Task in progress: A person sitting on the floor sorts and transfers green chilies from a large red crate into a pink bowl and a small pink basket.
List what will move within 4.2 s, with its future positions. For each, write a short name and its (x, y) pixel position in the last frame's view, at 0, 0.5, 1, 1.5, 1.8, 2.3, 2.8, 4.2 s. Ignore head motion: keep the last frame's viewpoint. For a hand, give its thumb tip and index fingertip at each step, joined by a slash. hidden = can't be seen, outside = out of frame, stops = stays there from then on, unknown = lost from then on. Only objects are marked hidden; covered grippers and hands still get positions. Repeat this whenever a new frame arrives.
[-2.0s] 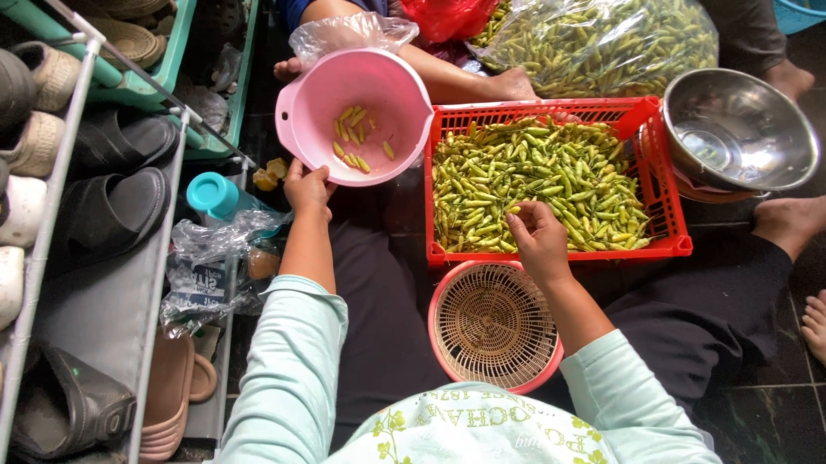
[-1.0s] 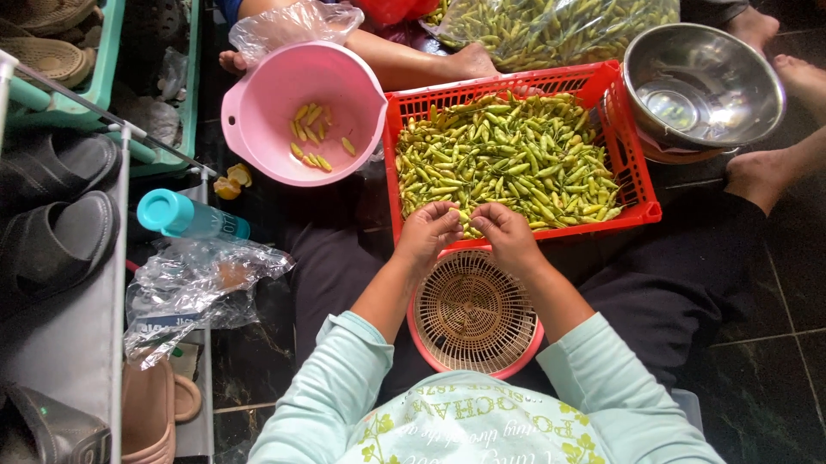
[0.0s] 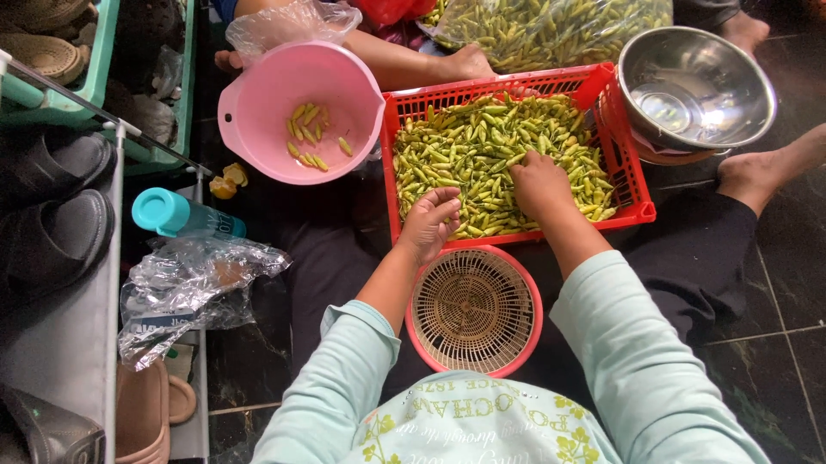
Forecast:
green chili: hidden (464, 200) (449, 215) (443, 243) (439, 261) (432, 292) (434, 294) hidden
green chili: hidden hidden hidden (475, 217) (471, 277) (444, 280) (442, 288) hidden
left hand: (459, 201)/(458, 191) (469, 207)/(467, 199) (447, 198)/(451, 192) (472, 213)/(468, 210) (466, 268)/(464, 270) (435, 264)/(441, 269) (444, 268)/(452, 267) (465, 296)/(464, 285)
right hand: (520, 178)/(520, 177) (468, 196)/(472, 197) (488, 167)/(490, 166) (484, 222)/(484, 216) (481, 283)/(479, 282) (476, 304)/(480, 313) (446, 215)/(447, 209) (483, 267)/(480, 265)

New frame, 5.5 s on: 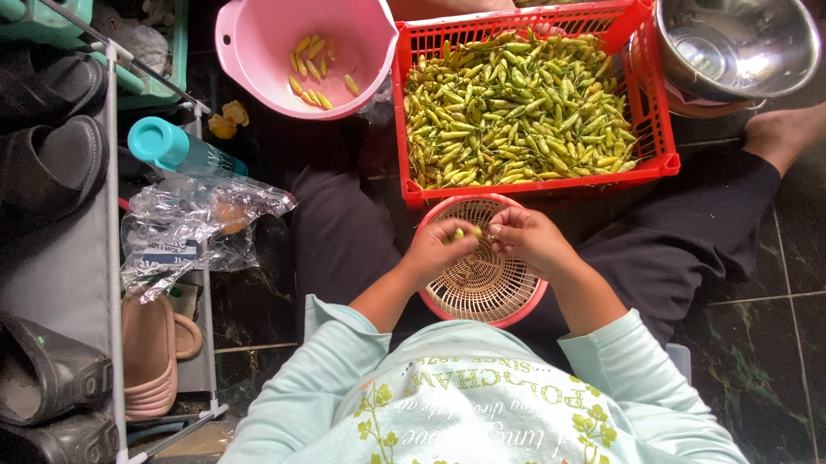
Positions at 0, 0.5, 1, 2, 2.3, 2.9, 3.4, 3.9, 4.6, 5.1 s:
green chili: (458, 235) (347, 137) hidden hidden hidden hidden hidden hidden hidden hidden
green chili: (475, 232) (350, 106) hidden hidden hidden hidden hidden hidden hidden hidden
left hand: (479, 242)/(475, 231) (342, 103)/(353, 102) (413, 131)/(411, 118) (477, 255)/(474, 245) (470, 265)/(465, 258) (462, 240)/(463, 241) (441, 206)/(441, 201) (475, 238)/(468, 230) (369, 100)/(348, 73) (464, 224)/(451, 195)
right hand: (493, 228)/(494, 225) (490, 213)/(487, 210) (465, 173)/(459, 171) (479, 237)/(480, 238) (482, 235)/(490, 238) (474, 148)/(477, 150) (467, 164)/(472, 163) (468, 238)/(467, 246) (443, 150)/(445, 148) (461, 188)/(465, 190)

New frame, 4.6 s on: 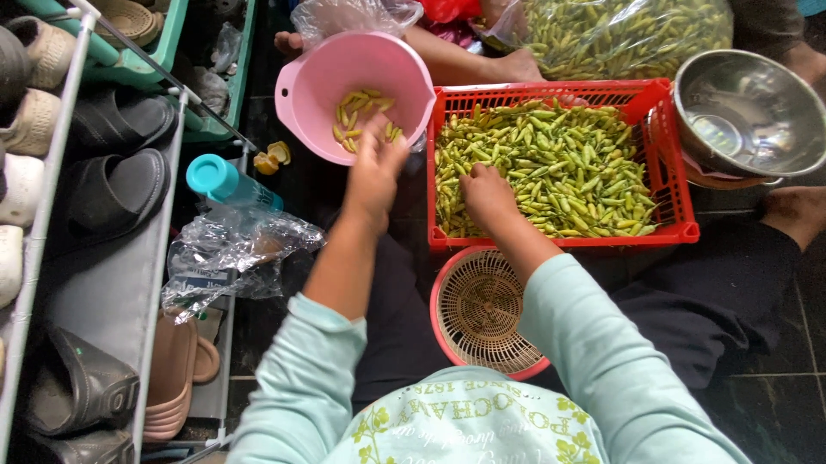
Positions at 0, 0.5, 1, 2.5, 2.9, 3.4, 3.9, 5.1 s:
green chili: hidden (478, 239) (474, 281) (448, 277) (384, 185) hidden hidden hidden
green chili: hidden hidden hidden hidden hidden (466, 215) (482, 302) hidden
left hand: (402, 142)/(384, 117) (484, 262)/(472, 232) (471, 292)/(479, 276) (465, 284)/(467, 282) (385, 161)/(392, 161) (481, 234)/(464, 202) (480, 295)/(480, 297) (497, 300)/(488, 290)
right hand: (466, 189)/(468, 187) (483, 227)/(486, 229) (496, 277)/(496, 270) (495, 296)/(494, 293) (475, 211)/(473, 207) (479, 221)/(483, 220) (505, 307)/(498, 306) (488, 282)/(491, 280)

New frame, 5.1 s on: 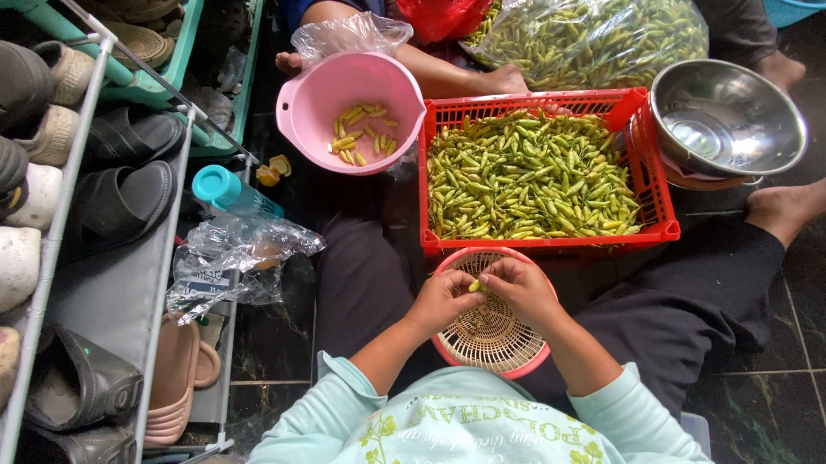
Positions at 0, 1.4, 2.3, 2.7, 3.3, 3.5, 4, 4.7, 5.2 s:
green chili: (474, 286) (458, 301) (371, 155) hidden hidden hidden hidden hidden hidden
green chili: hidden hidden hidden hidden (464, 236) (473, 255) (471, 281) hidden hidden
green chili: hidden hidden hidden hidden hidden (484, 240) (482, 265) (481, 284) (475, 279)
left hand: (488, 300)/(479, 290) (481, 308)/(477, 298) (353, 113)/(357, 110) (424, 190)/(418, 174) (473, 231)/(471, 225) (475, 240)/(474, 237) (470, 265)/(471, 267) (478, 294)/(473, 288) (478, 284)/(476, 275)
right hand: (479, 282)/(481, 280) (491, 295)/(488, 290) (499, 251)/(494, 250) (490, 189)/(494, 184) (478, 251)/(479, 245) (478, 257)/(478, 253) (481, 274)/(474, 263) (487, 294)/(479, 280) (487, 290)/(481, 282)

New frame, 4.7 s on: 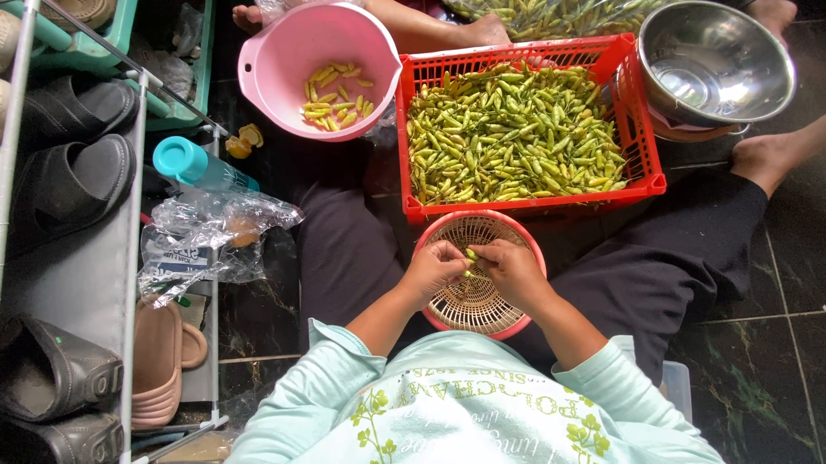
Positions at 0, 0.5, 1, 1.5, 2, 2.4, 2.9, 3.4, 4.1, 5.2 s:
green chili: hidden hidden hidden hidden hidden hidden (469, 239) (459, 262) (443, 259) (451, 274)
left hand: (468, 266)/(463, 260) (468, 255)/(466, 247) (459, 251)/(462, 245) (466, 249)/(466, 239) (332, 111)/(322, 85) (406, 167)/(405, 149) (471, 252)/(472, 242) (459, 267)/(468, 254) (460, 258)/(458, 252) (462, 257)/(465, 258)
right hand: (477, 266)/(469, 252) (478, 261)/(471, 253) (487, 256)/(482, 262) (481, 254)/(478, 254) (496, 213)/(488, 207) (489, 169)/(488, 168) (476, 237)/(475, 236) (492, 274)/(488, 272) (496, 171)/(497, 170) (551, 179)/(554, 179)

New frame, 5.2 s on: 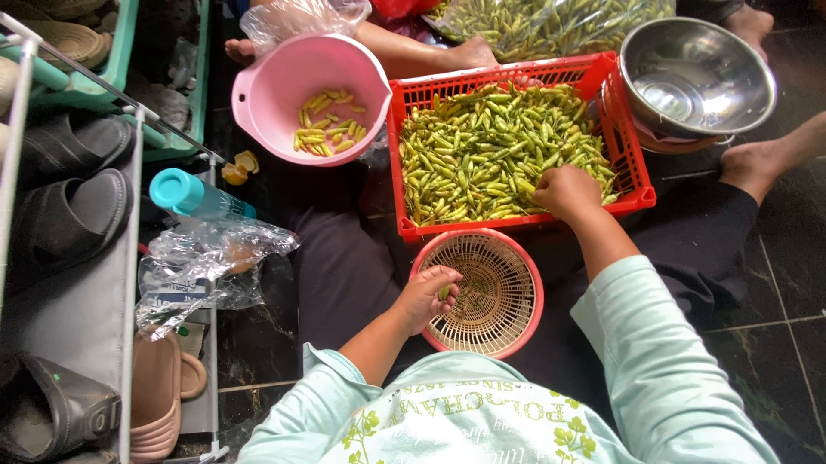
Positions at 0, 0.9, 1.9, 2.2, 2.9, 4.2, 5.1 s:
green chili: hidden (453, 285) (430, 283) hidden hidden hidden hidden
green chili: hidden hidden hidden (465, 254) (444, 275) (440, 284) (432, 286)
left hand: (455, 274)/(458, 275) (451, 273)/(458, 277) (435, 258)/(444, 266) (454, 270)/(451, 266) (442, 270)/(451, 259) (467, 291)/(462, 285) (442, 262)/(446, 263)
right hand: (539, 194)/(543, 193) (467, 293)/(466, 297) (495, 199)/(499, 194) (473, 239)/(476, 243) (477, 257)/(476, 248) (471, 268)/(470, 272) (472, 194)/(473, 194)

